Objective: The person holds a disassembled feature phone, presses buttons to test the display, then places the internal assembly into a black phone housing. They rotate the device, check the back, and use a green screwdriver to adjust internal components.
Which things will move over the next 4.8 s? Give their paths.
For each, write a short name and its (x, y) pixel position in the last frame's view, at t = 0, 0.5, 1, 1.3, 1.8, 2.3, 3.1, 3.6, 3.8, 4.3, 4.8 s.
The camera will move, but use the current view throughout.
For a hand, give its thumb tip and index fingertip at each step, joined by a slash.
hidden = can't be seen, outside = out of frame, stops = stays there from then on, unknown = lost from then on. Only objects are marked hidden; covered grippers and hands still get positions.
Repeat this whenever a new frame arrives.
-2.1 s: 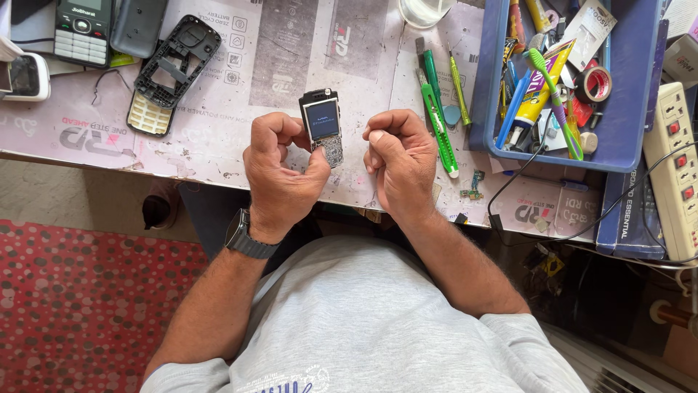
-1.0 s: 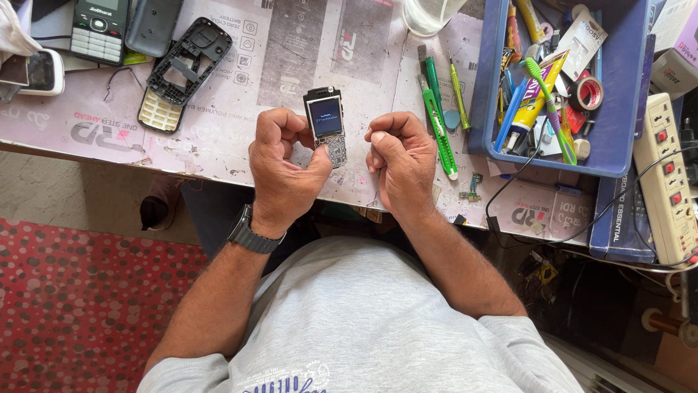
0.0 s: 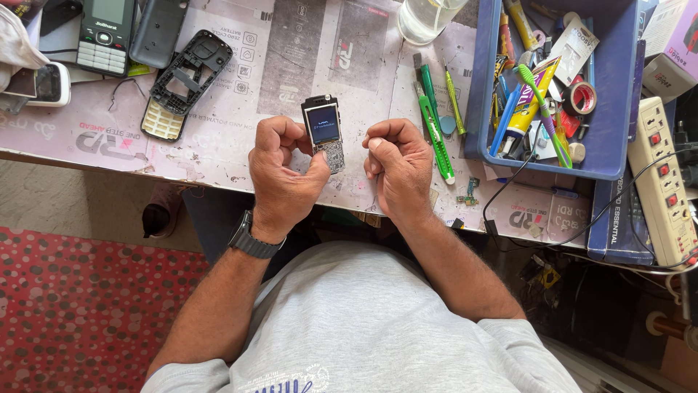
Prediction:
phone circuit board with screen: (324, 134) (327, 128) (345, 110) (378, 103) (381, 102) (371, 99) (356, 106) (360, 115) (365, 112) (356, 125) (360, 144)
left hand: (324, 152)/(301, 132) (326, 145)/(303, 125) (340, 129)/(321, 105) (368, 120)/(355, 96) (370, 119)/(358, 96) (362, 117)/(350, 94) (351, 122)/(335, 101) (356, 132)/(341, 110) (360, 128)/(346, 107) (352, 138)/(340, 121) (357, 154)/(344, 141)
right hand: (374, 142)/(374, 134) (376, 136)/(377, 128) (385, 107)/(384, 98) (410, 87)/(400, 65) (402, 76)/(393, 71) (394, 75)/(386, 65) (402, 61)/(378, 67) (414, 75)/(393, 82) (415, 78)/(393, 85) (403, 94)/(383, 101) (420, 106)/(397, 114)

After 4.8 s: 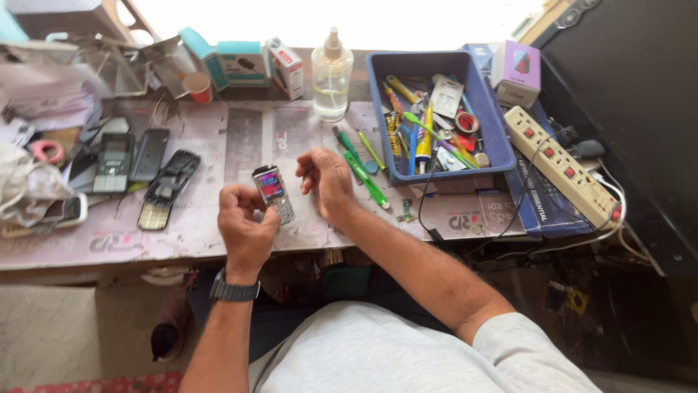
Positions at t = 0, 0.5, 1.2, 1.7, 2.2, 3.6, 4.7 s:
phone circuit board with screen: (274, 193) (274, 209) (276, 196) (262, 188) (239, 168) (240, 157) (242, 156)
left hand: (275, 205)/(255, 193) (274, 219)/(255, 209) (277, 210)/(255, 199) (266, 203)/(241, 192) (244, 184)/(216, 171) (240, 171)/(211, 158) (243, 172)/(215, 158)
right hand: (313, 140)/(296, 154) (311, 156)/(296, 169) (319, 152)/(303, 168) (295, 155)/(282, 169) (268, 154)/(261, 150) (251, 170)/(248, 164) (255, 173)/(250, 164)

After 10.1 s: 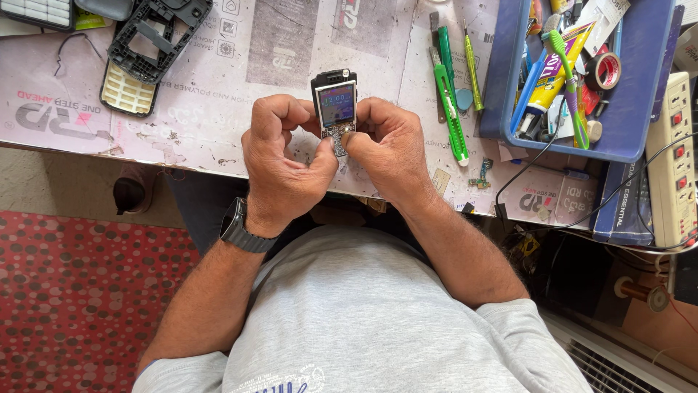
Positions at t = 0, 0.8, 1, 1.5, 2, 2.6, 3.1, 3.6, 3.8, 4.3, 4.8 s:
phone circuit board with screen: (336, 112) (335, 113) (335, 113) (337, 114) (338, 116) (334, 114) (335, 114) (336, 115) (336, 115) (339, 113) (318, 112)
left hand: (330, 140)/(305, 115) (331, 138)/(302, 115) (331, 138)/(302, 117) (330, 136)/(303, 115) (333, 139)/(307, 117) (332, 140)/(304, 114) (332, 140)/(304, 114) (332, 141)/(304, 115) (333, 139)/(305, 115) (332, 137)/(306, 116) (318, 134)/(280, 113)
right hand: (347, 138)/(341, 128) (343, 140)/(337, 128) (343, 137)/(338, 129) (343, 136)/(339, 131) (343, 138)/(339, 132) (357, 142)/(343, 130) (355, 136)/(343, 129) (356, 139)/(344, 131) (357, 139)/(345, 130) (357, 138)/(349, 132) (356, 101)/(345, 84)

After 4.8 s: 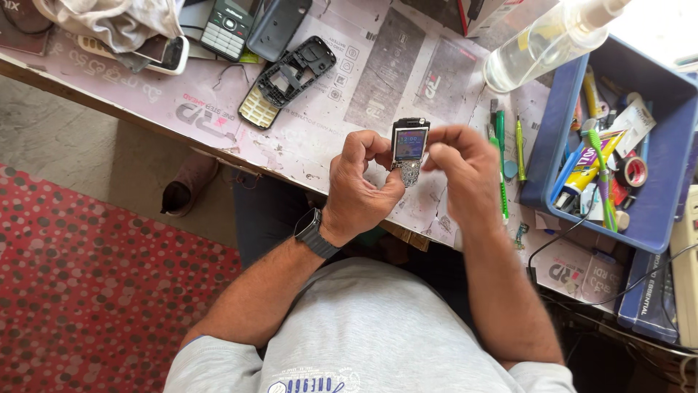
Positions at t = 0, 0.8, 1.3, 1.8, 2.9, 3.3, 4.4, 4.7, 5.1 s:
phone circuit board with screen: (409, 152) (353, 163) (328, 155) (350, 159) (364, 158) (365, 157) (433, 158) (424, 160) (444, 168)
small white phone battery: hidden hidden hidden hidden hidden hidden (438, 177) (499, 163) (499, 163)
left hand: (401, 169)/(382, 147) (352, 182)/(331, 162) (329, 177)/(307, 156) (349, 181)/(325, 155) (361, 180)/(339, 155) (362, 179)/(341, 154) (423, 173)/(412, 152) (414, 176)/(407, 151) (438, 189)/(432, 162)
right hand: (434, 151)/(428, 137) (329, 62)/(327, 54) (385, 134)/(379, 121) (370, 182)/(363, 173) (382, 181)/(376, 173) (381, 180)/(377, 172) (444, 171)/(435, 156) (486, 165)/(513, 144) (446, 162)/(456, 133)

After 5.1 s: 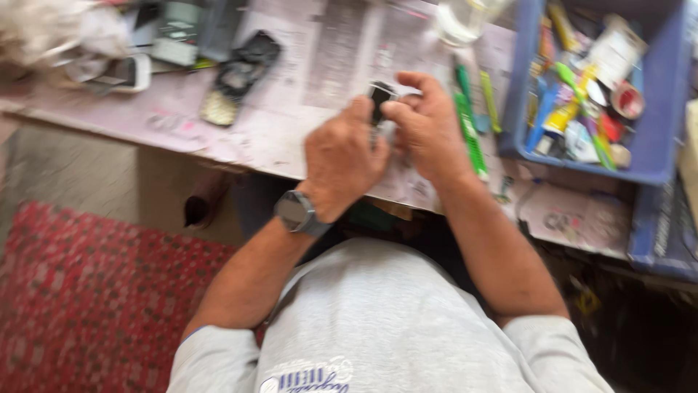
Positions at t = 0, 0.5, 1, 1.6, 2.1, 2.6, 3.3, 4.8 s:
phone circuit board with screen: (381, 111) (372, 122) (365, 129) (365, 121) (365, 121) (365, 121) (365, 121) (372, 128)
black phone housing frame: (248, 66) (248, 66) (240, 68) (316, 109) (321, 102) (321, 102) (321, 102) (323, 117)
black phone front cover with keypad: (224, 102) (224, 102) (224, 102) (224, 102) (229, 78) (270, 89) (250, 62) (230, 99)
left hand: (382, 134)/(368, 107) (257, 89)/(230, 58) (239, 94)/(216, 71) (327, 138)/(294, 107) (235, 95)/(200, 78) (265, 106)/(251, 91) (213, 65)/(243, 68) (323, 113)/(306, 89)
right hand: (387, 107)/(398, 78) (384, 103)/(386, 83) (377, 108)/(378, 87) (358, 126)/(384, 94) (364, 129)/(381, 96) (364, 124)/(380, 102) (366, 115)/(379, 98) (368, 144)/(380, 109)

